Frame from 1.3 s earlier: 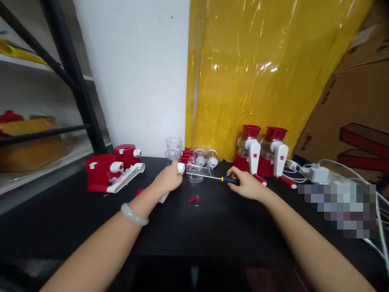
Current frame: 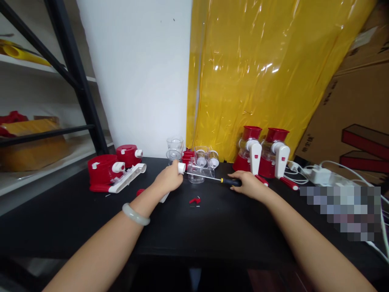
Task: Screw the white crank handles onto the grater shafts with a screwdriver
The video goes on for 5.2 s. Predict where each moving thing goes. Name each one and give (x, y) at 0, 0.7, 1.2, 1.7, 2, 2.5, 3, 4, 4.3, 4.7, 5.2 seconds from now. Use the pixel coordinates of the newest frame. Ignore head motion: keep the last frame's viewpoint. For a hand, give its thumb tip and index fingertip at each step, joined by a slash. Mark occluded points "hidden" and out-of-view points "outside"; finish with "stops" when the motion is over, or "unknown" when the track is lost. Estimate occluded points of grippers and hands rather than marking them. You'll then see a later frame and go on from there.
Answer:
black and yellow screwdriver: (220, 180) (221, 178) (222, 172) (222, 174) (222, 171) (223, 169) (222, 171) (224, 167) stops
right hand: (233, 187)/(227, 179) (230, 174)/(233, 181) (234, 168)/(236, 167) (240, 161)/(235, 171) (236, 165)/(236, 168) (241, 162)/(241, 161) (237, 163)/(239, 169) (241, 162)/(243, 164) (247, 161)/(244, 160) (245, 166)/(245, 161) (241, 164)/(243, 162)

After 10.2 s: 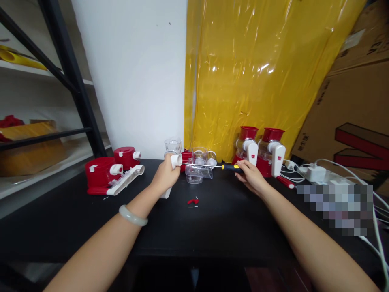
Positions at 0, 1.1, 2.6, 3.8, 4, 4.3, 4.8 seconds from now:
white crank handle with red grip: (176, 161) (184, 173) (190, 185) (174, 157) stops
black and yellow screwdriver: (221, 166) (226, 175) (226, 178) (222, 163) stops
left hand: (176, 167)/(176, 158) (186, 188)/(188, 171) (188, 196)/(195, 185) (182, 162)/(177, 152) stops
right hand: (236, 161)/(239, 167) (241, 165)/(243, 167) (240, 165)/(242, 169) (244, 160)/(243, 164) stops

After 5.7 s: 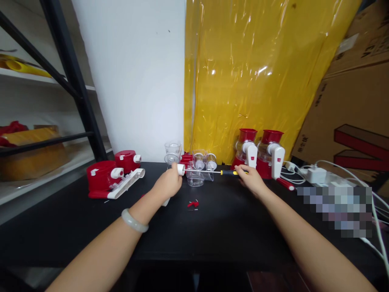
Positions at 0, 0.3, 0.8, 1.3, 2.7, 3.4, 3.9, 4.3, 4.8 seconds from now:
white crank handle with red grip: (181, 170) (178, 167) (171, 160) stops
black and yellow screwdriver: (219, 172) (218, 171) (227, 164) (224, 169) (222, 171) (220, 168) (220, 171) (224, 170) (224, 168)
left hand: (179, 175)/(178, 170) (179, 172)/(177, 167) (175, 164)/(173, 155) (180, 162)/(172, 156) (180, 163)/(172, 156) (178, 164)/(173, 156) (179, 162)/(170, 156) stops
right hand: (233, 165)/(236, 174) (234, 167)/(236, 175) (249, 161)/(244, 166) (245, 165)/(241, 170) (243, 166)/(239, 171) (240, 170)/(239, 166) (241, 169)/(237, 168) (247, 167)/(244, 165) (246, 165)/(244, 166)

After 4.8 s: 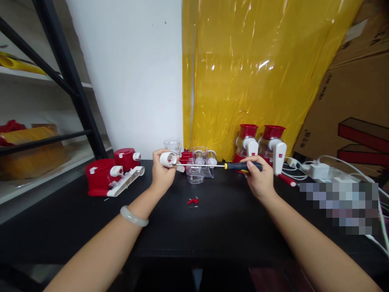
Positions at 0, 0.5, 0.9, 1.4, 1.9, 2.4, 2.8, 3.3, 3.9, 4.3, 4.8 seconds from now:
white crank handle with red grip: (168, 160) (168, 161) (168, 160) (174, 162) (178, 171) (178, 174) (179, 171) (178, 171) (179, 173) (181, 172) (176, 171)
black and yellow screwdriver: (224, 165) (223, 166) (220, 167) (221, 168) (221, 170) (221, 171) (221, 174) (220, 173) (221, 172) (223, 175) (219, 173)
left hand: (178, 160)/(167, 154) (179, 160)/(168, 154) (173, 163)/(167, 153) (176, 169)/(176, 158) (180, 177)/(179, 169) (183, 183)/(181, 174) (178, 177)/(178, 168) (180, 180)/(178, 170) (178, 180)/(178, 171) (179, 178)/(180, 169) (179, 179)/(177, 170)
right hand: (247, 162)/(244, 163) (244, 162)/(242, 164) (238, 166)/(237, 165) (238, 160)/(241, 172) (237, 160)/(241, 172) (237, 165)/(238, 171) (233, 168)/(233, 180) (235, 165)/(238, 177) (235, 165)/(238, 174) (235, 167)/(236, 179) (236, 167)/(236, 175)

